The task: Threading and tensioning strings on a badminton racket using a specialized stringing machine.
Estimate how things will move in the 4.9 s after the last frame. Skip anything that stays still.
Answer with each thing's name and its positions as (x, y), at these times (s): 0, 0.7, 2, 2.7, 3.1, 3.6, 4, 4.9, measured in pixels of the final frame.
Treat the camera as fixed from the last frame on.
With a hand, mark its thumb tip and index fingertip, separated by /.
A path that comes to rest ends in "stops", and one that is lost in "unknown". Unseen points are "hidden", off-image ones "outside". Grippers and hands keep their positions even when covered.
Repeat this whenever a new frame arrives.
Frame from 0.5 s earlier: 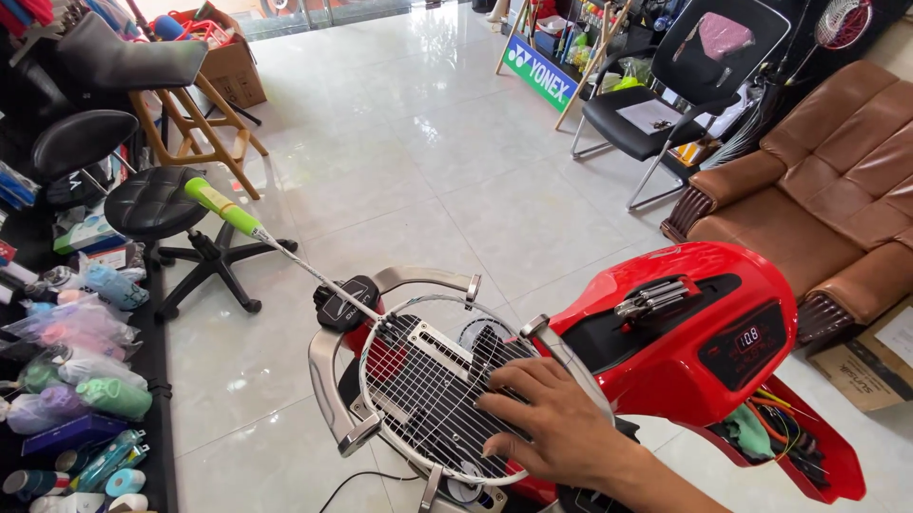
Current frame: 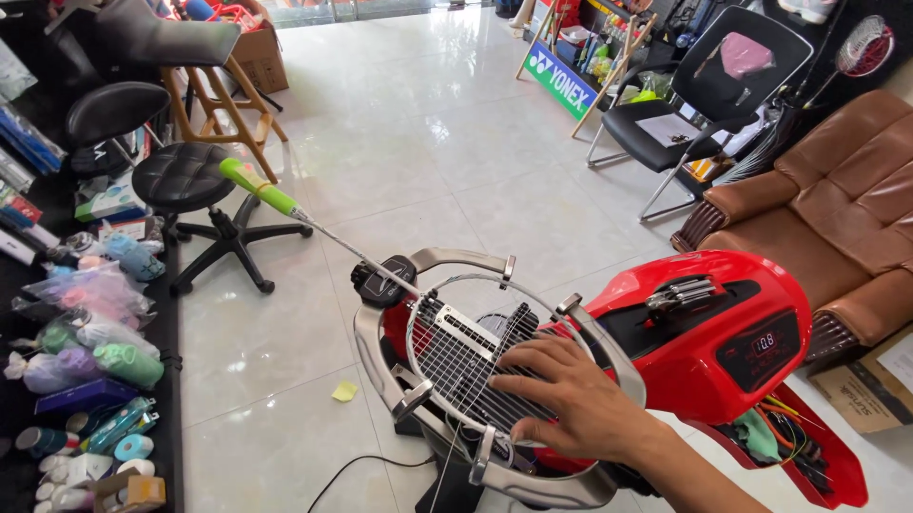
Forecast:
silver rotating racket mount: (492, 373) (500, 356) (489, 361) (493, 362) stops
thin white racket string: hidden (465, 420) (478, 432) (481, 431) (479, 422) (474, 411) (477, 403) (494, 393)
right hand: (509, 434)/(497, 381) (628, 474)/(603, 484) (541, 397)/(484, 407) (544, 400)/(488, 407) (540, 401)/(481, 407) (546, 395)/(483, 404) (554, 392)/(485, 400) (562, 401)/(503, 398)

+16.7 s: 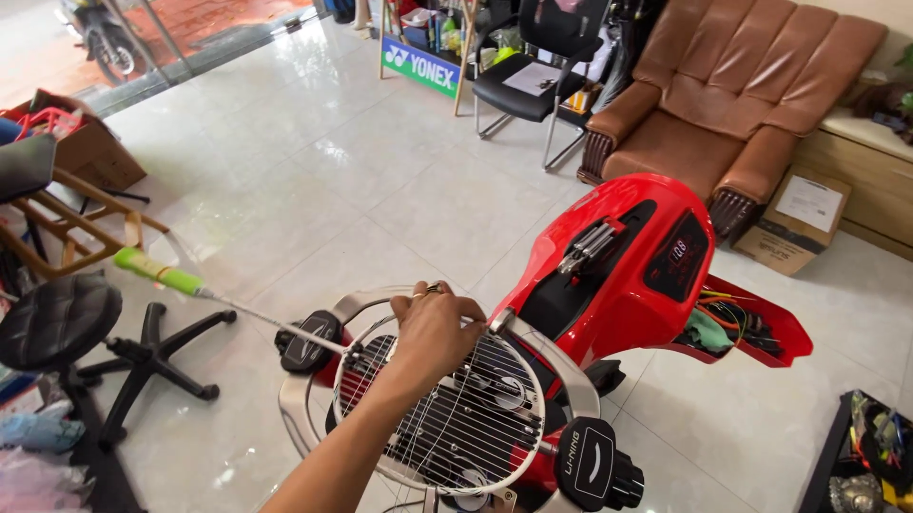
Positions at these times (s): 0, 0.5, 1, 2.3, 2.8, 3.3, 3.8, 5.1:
white badminton racket with green grip: (407, 392) (405, 378) (401, 369) (404, 369) (402, 371) (399, 374) (411, 376) (411, 376)
silver rotating racket mount: (435, 416) (445, 395) (436, 385) (435, 389) (435, 390) (442, 397) stops
thin white racket string: (472, 328) (484, 309) (471, 332) (475, 337) (475, 336) (478, 332) (466, 325) outside
left hand: (479, 333)/(479, 321) (480, 296)/(480, 303) (466, 350)/(462, 337) (473, 362)/(464, 346) (476, 359)/(463, 347) (472, 357)/(474, 342) (465, 334)/(445, 307) outside

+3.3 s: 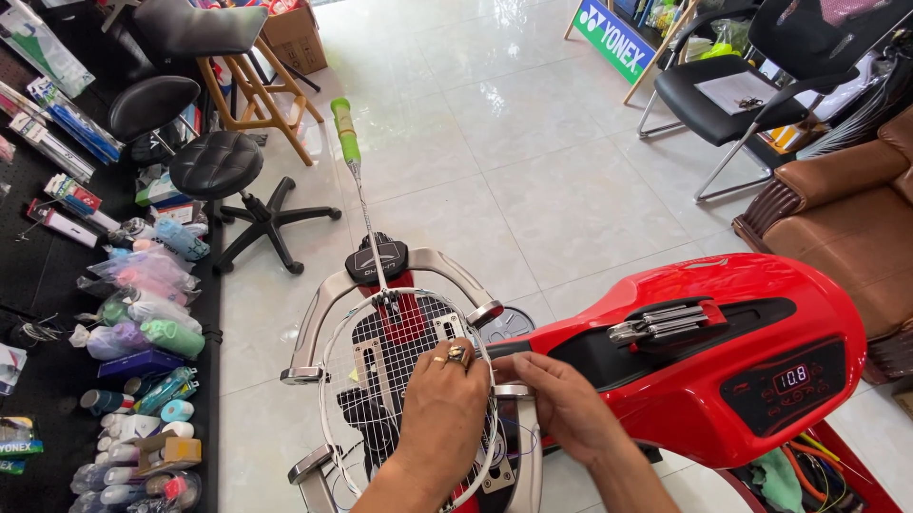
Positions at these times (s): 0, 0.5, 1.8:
thin white racket string: (491, 365) (478, 354) outside
left hand: (469, 387)/(478, 373) (465, 367)/(459, 330) outside

